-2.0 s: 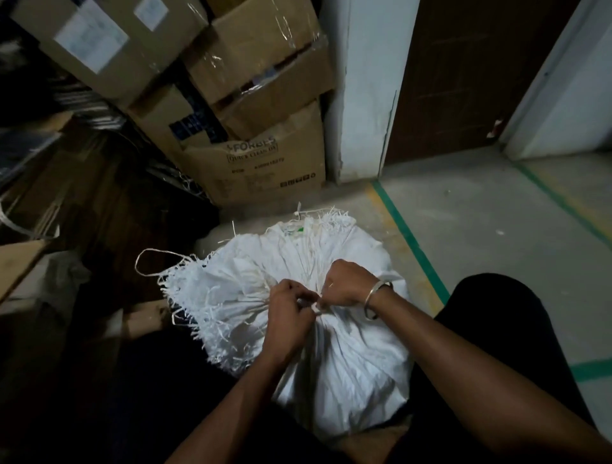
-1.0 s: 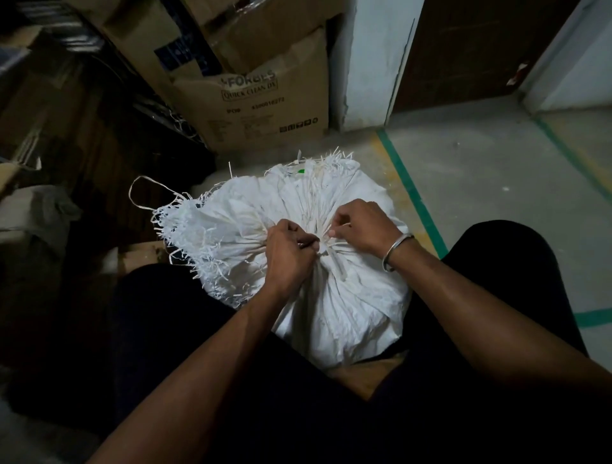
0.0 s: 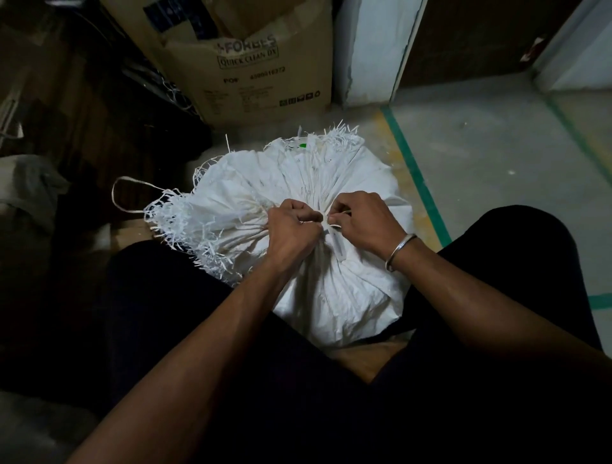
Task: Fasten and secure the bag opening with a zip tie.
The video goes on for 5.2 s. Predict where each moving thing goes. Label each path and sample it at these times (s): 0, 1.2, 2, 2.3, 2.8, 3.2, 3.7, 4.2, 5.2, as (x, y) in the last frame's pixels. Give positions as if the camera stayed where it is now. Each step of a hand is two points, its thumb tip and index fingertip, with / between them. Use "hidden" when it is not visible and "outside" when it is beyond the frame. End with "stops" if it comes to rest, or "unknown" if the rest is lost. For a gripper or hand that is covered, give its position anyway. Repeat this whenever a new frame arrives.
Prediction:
thin white zip tie: (326, 221) (320, 211) (320, 213) (319, 212) (316, 211) (318, 214) (323, 210) (323, 211) (321, 219)
left hand: (313, 228)/(320, 216) (312, 222)/(323, 214) (308, 224)/(314, 216) (314, 230)/(318, 220) (309, 219)/(311, 217) (316, 228)/(313, 222) (322, 225)/(315, 222) (324, 220)/(317, 220) (320, 231)/(319, 227)
right hand: (332, 218)/(333, 221) (324, 220)/(328, 219) (325, 223)/(324, 213) (320, 219)/(329, 218) (321, 213)/(328, 224) (324, 216)/(329, 225) (333, 208)/(329, 205) (328, 219)/(328, 211) (323, 222)/(333, 224)

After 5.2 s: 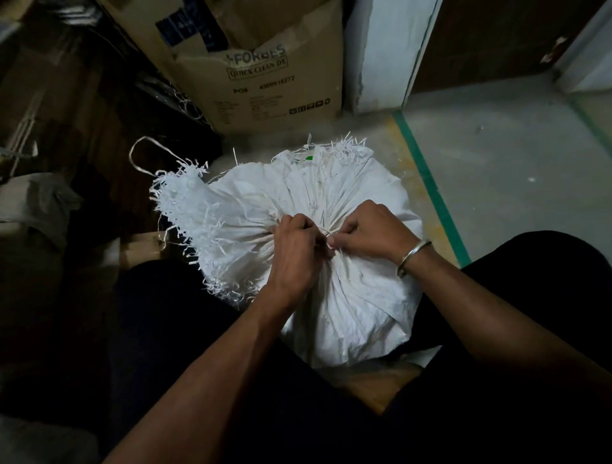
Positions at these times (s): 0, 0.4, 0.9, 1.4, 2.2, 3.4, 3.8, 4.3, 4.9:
thin white zip tie: (328, 237) (324, 235) (325, 233) (333, 231) (338, 229) (320, 224) (331, 224) (335, 220) (336, 227)
left hand: (327, 250)/(326, 246) (317, 245)/(322, 240) (319, 244)/(322, 243) (324, 247)/(314, 241) (321, 235)/(317, 232) (312, 231)/(313, 228) (322, 235)/(325, 226) (332, 227)/(325, 227) (328, 234)/(323, 233)
right hand: (330, 241)/(340, 243) (330, 234)/(333, 244) (329, 233)/(330, 241) (334, 236)/(335, 237) (338, 244)/(339, 227) (331, 232)/(341, 236) (334, 226)/(333, 226) (353, 218)/(353, 221) (360, 233)/(356, 229)

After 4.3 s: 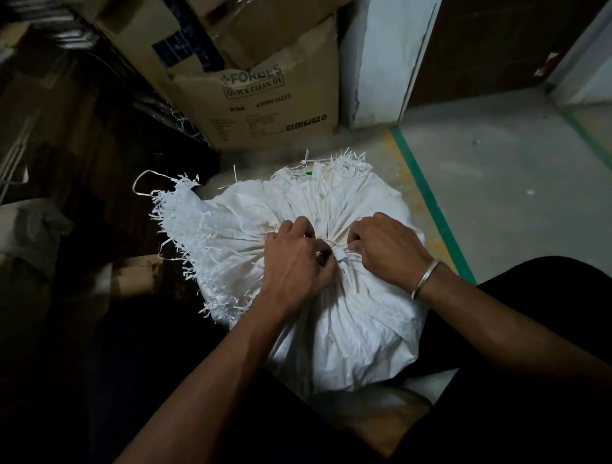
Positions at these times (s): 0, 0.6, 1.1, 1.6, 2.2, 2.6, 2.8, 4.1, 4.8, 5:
white woven sack: (304, 268) (304, 268) (302, 268) (306, 271) (306, 266) (296, 263) (296, 261) stops
thin white zip tie: (335, 245) (335, 252) (327, 244) (331, 252) (330, 255) (331, 258) (324, 260) (317, 250) (331, 248) (335, 254)
left hand: (331, 253)/(324, 252) (327, 260)/(322, 259) (323, 253)/(316, 255) (321, 268)/(319, 260) (321, 268)/(310, 257) (317, 268)/(308, 254) (304, 272)/(305, 257) (301, 252)/(306, 248) (317, 253)/(311, 244) (316, 267)/(309, 256)
right hand: (353, 243)/(353, 245) (360, 257)/(356, 254) (323, 253)/(330, 255) (329, 265)/(332, 262) (332, 270)/(336, 247) (327, 273)/(334, 253) (326, 273)/(328, 253) (329, 254)/(333, 263) (330, 253)/(337, 239) (331, 256)/(337, 244)

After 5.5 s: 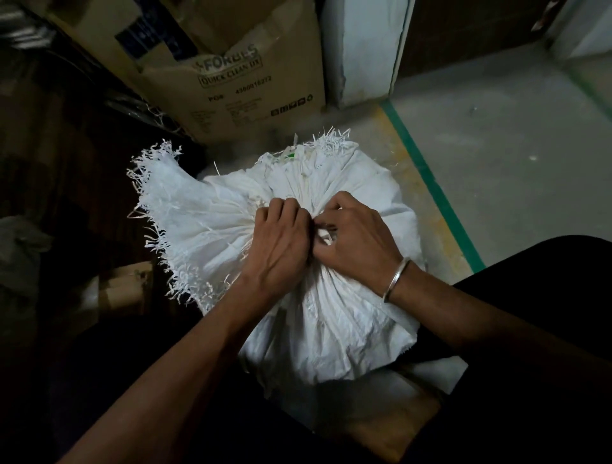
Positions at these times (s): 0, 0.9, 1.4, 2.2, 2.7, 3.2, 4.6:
thin white zip tie: (322, 233) (323, 245) (333, 244) (333, 241) (327, 242) (325, 241) (314, 238)
left hand: (301, 234)/(299, 229) (306, 248)/(315, 239) (318, 257)/(309, 241) (309, 248)/(309, 236) (306, 249)/(304, 236) (307, 239)/(302, 233) (262, 249)/(264, 243)
right hand: (314, 234)/(311, 226) (322, 244)/(325, 243) (326, 252)/(327, 240) (327, 251)/(325, 241) (322, 249)/(328, 243) (319, 248)/(320, 236) (318, 243)/(321, 225)

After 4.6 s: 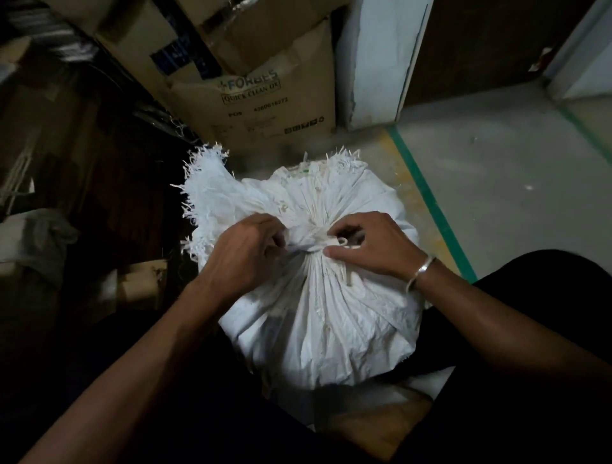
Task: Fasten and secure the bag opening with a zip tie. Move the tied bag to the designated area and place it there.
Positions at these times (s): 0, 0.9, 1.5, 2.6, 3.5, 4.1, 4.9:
white woven sack: (308, 263) (310, 259) (306, 240) (312, 251) (448, 51) outside outside
thin white zip tie: (323, 244) (308, 234) (308, 234) (308, 234) outside outside outside
left hand: (276, 250)/(278, 244) (296, 191)/(284, 197) (272, 171)/(269, 166) (273, 261)/(267, 256) outside/(376, 8) outside outside
right hand: (328, 246)/(331, 231) (283, 191)/(329, 175) (305, 176)/(341, 152) (355, 241)/(360, 239) outside outside outside

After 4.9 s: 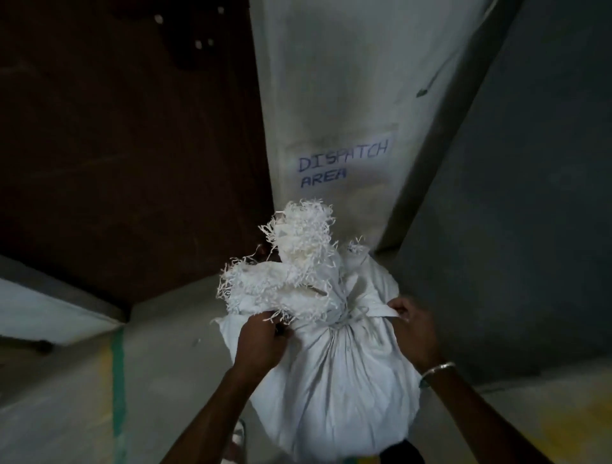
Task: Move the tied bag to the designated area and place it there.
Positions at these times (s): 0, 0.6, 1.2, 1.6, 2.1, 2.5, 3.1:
white woven sack: (322, 340) (350, 305) (353, 305) stops
thin white zip tie: (339, 322) (364, 289) (362, 293) (361, 296) (360, 299) (368, 301) (368, 301)
left hand: (286, 333)/(282, 336) (330, 313)/(330, 318) (341, 322)/(346, 326) (359, 315)/(344, 317) (332, 270)/(315, 279) (340, 283)/(319, 292) (332, 322)/(308, 329)
right hand: (390, 315)/(386, 309) (394, 273)/(393, 266) (390, 266)/(387, 261) (394, 281)/(390, 269) (348, 271)/(355, 269) (405, 261)/(401, 258) (412, 295)/(415, 285)

